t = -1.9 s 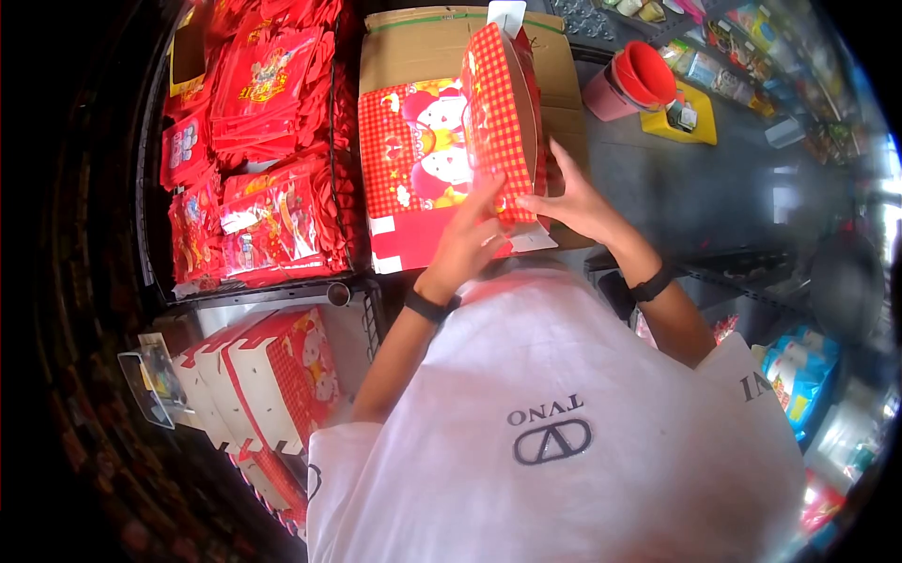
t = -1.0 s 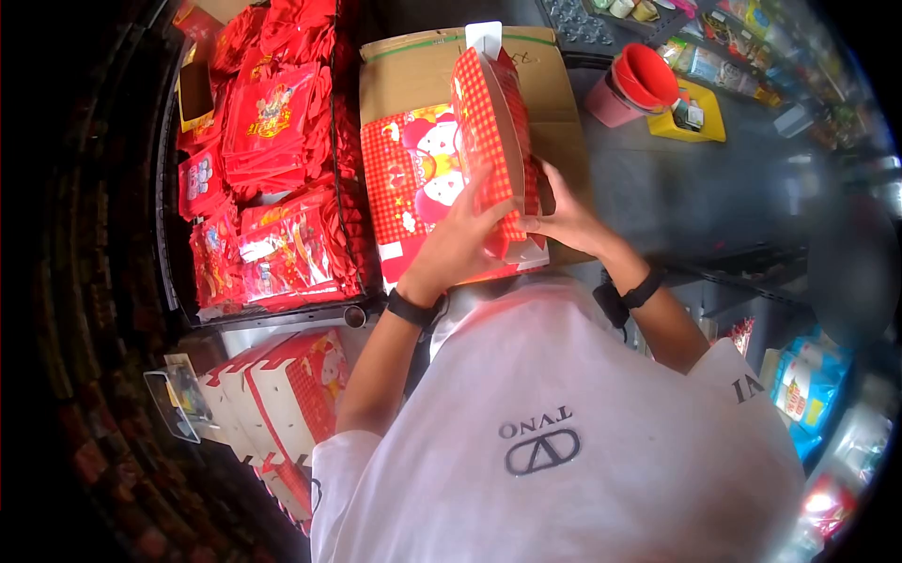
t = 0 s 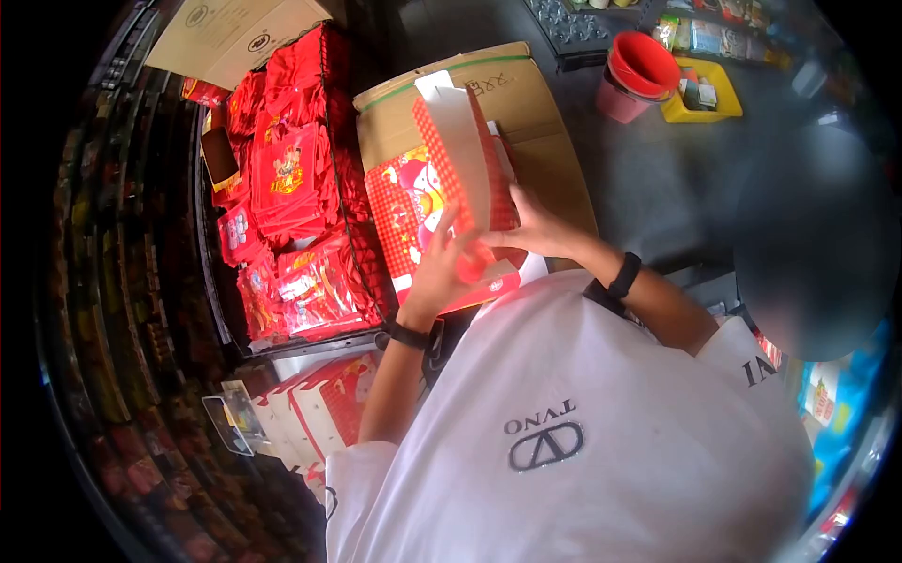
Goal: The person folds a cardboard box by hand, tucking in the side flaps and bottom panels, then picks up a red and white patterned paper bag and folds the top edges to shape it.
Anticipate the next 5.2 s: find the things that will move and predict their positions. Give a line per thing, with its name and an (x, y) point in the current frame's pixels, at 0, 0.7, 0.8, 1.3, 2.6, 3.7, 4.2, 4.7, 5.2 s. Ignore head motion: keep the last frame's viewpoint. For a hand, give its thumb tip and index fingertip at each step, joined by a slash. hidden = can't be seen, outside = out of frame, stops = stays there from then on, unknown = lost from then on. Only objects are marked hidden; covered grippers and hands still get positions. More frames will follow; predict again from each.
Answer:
red checkered cardboard gift box: (464, 172) (462, 156) (463, 150) (472, 143) (469, 208) (460, 214) (465, 221) stops
left hand: (492, 282)/(479, 228) (533, 242)/(492, 191) (539, 244)/(490, 187) (509, 213)/(495, 179) (531, 201)/(533, 192) (542, 199)/(543, 194) (548, 203)/(552, 193) (548, 196)/(545, 192) (542, 187)/(536, 183)
right hand: (481, 241)/(490, 168) (524, 253)/(528, 179) (516, 253)/(526, 172) (514, 229)/(524, 166) (557, 225)/(554, 188) (553, 223)/(548, 168) (563, 208)/(560, 191) (564, 206)/(571, 203) (556, 194)/(559, 184)

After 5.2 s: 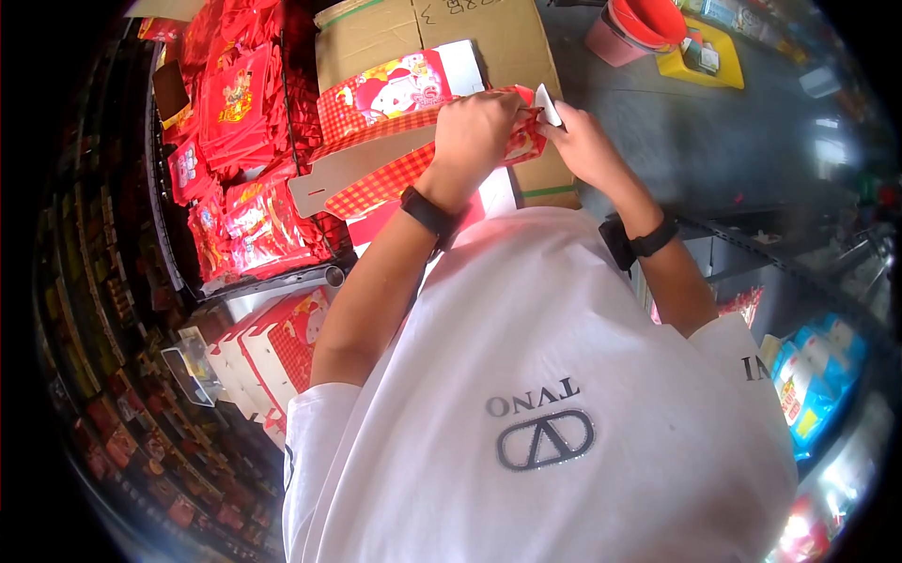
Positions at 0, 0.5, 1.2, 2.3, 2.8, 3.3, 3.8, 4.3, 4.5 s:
red checkered cardboard gift box: (420, 152) (421, 154) (424, 159) (443, 142) (450, 141) (456, 135) (451, 136) stops
left hand: (522, 115)/(516, 110) (525, 119)/(520, 113) (525, 126)/(522, 117) (493, 119)/(490, 117) (496, 118)/(493, 117) (466, 111)/(490, 99) (460, 109)/(481, 97) (455, 120)/(459, 82) (454, 117)/(461, 79)
right hand: (538, 126)/(543, 114) (536, 126)/(529, 81) (542, 139)/(518, 110) (512, 132)/(500, 97) (515, 131)/(503, 103) (497, 123)/(487, 83) (490, 124)/(478, 85) (490, 129)/(475, 92) (492, 130)/(476, 94)

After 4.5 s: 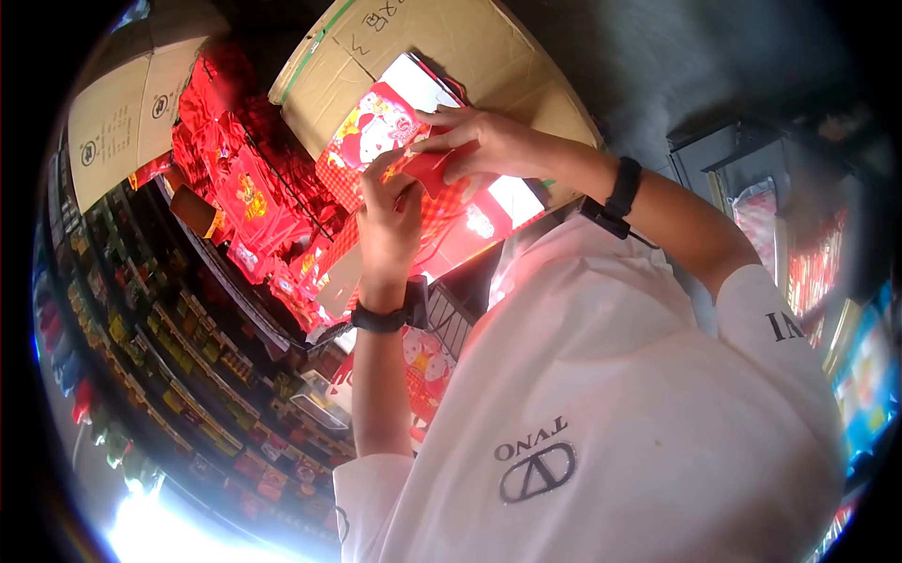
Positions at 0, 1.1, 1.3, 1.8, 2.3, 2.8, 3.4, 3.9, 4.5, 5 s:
red checkered cardboard gift box: (403, 217) (374, 253) (370, 254) (362, 258) (362, 264) (364, 270) (365, 268) (368, 258) (367, 258) (366, 265)
left hand: (407, 187)/(388, 151) (388, 237)/(376, 224) (392, 234)/(372, 222) (391, 226)/(382, 222) (374, 254)/(358, 242) (363, 270)/(354, 259) (358, 273)/(353, 268) (355, 270)/(348, 264) (360, 255)/(354, 249) (361, 262)/(354, 253)
right hand: (450, 182)/(412, 154) (441, 184)/(395, 164) (439, 183)/(396, 163) (420, 207)/(374, 166) (403, 213)/(393, 214) (378, 242)/(374, 242) (369, 257)/(359, 258) (372, 250)/(364, 249) (374, 239)/(369, 240) (371, 246)/(362, 244)

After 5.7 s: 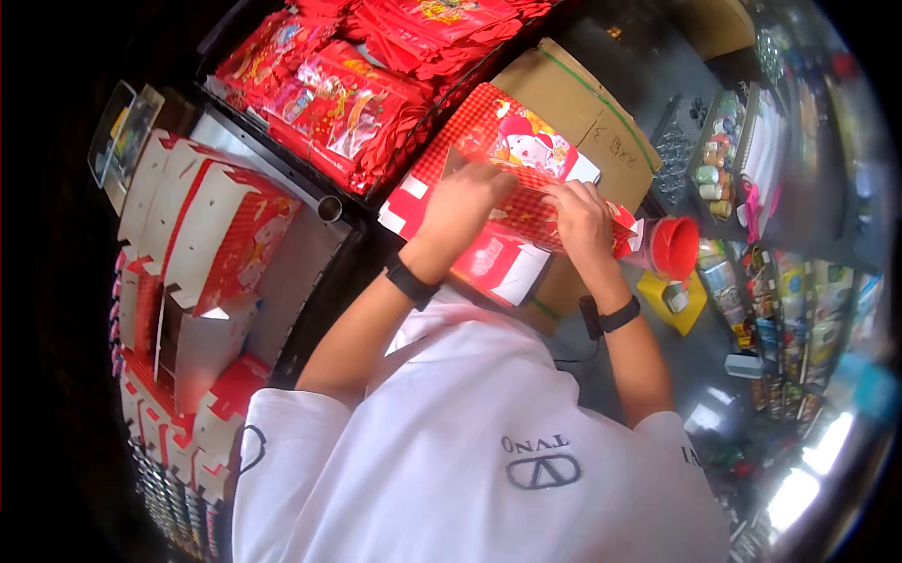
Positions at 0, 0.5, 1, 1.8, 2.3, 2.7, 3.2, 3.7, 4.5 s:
red checkered cardboard gift box: (533, 205) (525, 195) (542, 197) (528, 199) (515, 190) (518, 187) (526, 185) (531, 186) (540, 188)
left hand: (495, 195)/(507, 183) (475, 184)/(487, 176) (546, 202)/(551, 192) (525, 195)/(529, 186) (452, 203)/(450, 161) (463, 192)/(459, 138) (468, 181)/(464, 162) (468, 190)/(459, 142) (472, 179)/(466, 155)
right hand: (554, 201)/(547, 190) (553, 193)/(556, 181) (580, 203)/(577, 193) (561, 194)/(552, 178) (559, 186)/(556, 178) (559, 181)/(558, 174) (557, 181)/(553, 170) (563, 190)/(550, 173) (547, 184)/(533, 164)

